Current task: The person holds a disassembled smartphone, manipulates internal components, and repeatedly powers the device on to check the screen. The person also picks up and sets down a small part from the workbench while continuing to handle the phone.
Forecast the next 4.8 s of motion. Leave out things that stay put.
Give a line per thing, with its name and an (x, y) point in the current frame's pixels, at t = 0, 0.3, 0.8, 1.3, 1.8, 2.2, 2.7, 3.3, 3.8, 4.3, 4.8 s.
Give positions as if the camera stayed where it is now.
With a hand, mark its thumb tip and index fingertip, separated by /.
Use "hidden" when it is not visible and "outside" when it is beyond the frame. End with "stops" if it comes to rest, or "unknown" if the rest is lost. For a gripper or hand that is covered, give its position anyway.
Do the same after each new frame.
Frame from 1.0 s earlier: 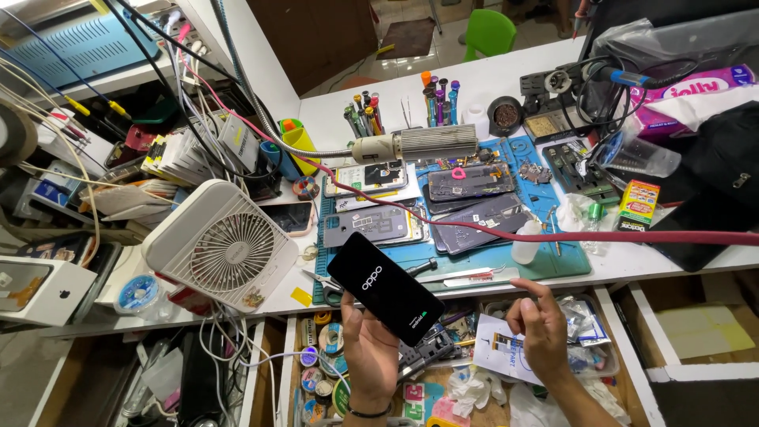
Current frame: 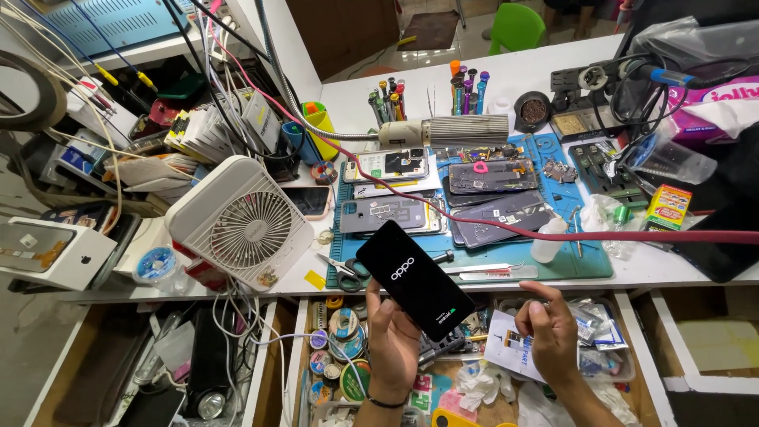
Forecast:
black OPPO smartphone: (415, 280) (407, 279) (358, 270) (350, 269) (329, 273) (411, 282) (479, 315) (479, 316) (452, 295) (445, 291) (451, 297)
left hand: (390, 301)/(381, 268) (384, 302)/(378, 268) (334, 296)/(336, 268) (323, 296)/(326, 266) (307, 304)/(305, 273) (383, 295)/(384, 270) (447, 319)/(454, 295) (451, 325)/(456, 296) (427, 315)/(422, 279) (422, 317)/(415, 278) (418, 309)/(421, 280)
right hand: (533, 307)/(521, 288) (533, 307)/(523, 288) (542, 307)/(530, 289) (542, 306)/(531, 287) (535, 308)/(525, 287) (522, 310)/(510, 283) (551, 300)/(504, 269) (536, 306)/(480, 287) (510, 330)/(514, 270) (501, 339)/(521, 280) (518, 325)/(534, 272)

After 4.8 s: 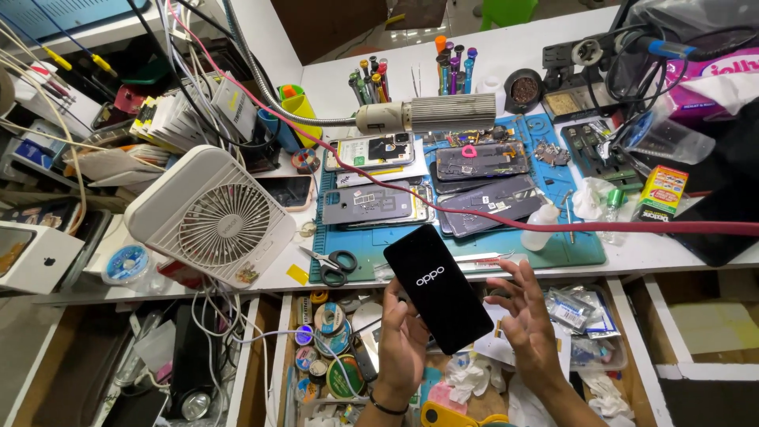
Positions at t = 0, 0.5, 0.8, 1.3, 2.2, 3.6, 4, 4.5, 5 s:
black OPPO smartphone: (438, 288) (439, 289) (438, 289) (442, 289) (452, 288) stops
left hand: (403, 302)/(407, 271) (405, 301)/(407, 273) (410, 301)/(407, 274) (418, 302)/(414, 275) (424, 311)/(427, 269) (423, 310)/(420, 275) (433, 311)/(421, 273) (430, 307)/(418, 272) (437, 313)/(413, 271)
right hand: (507, 316)/(524, 261) (507, 314)/(522, 261) (501, 316)/(515, 264) (444, 361)/(474, 288) (456, 355)/(490, 279) (454, 352)/(514, 285) (452, 356)/(510, 286) stops

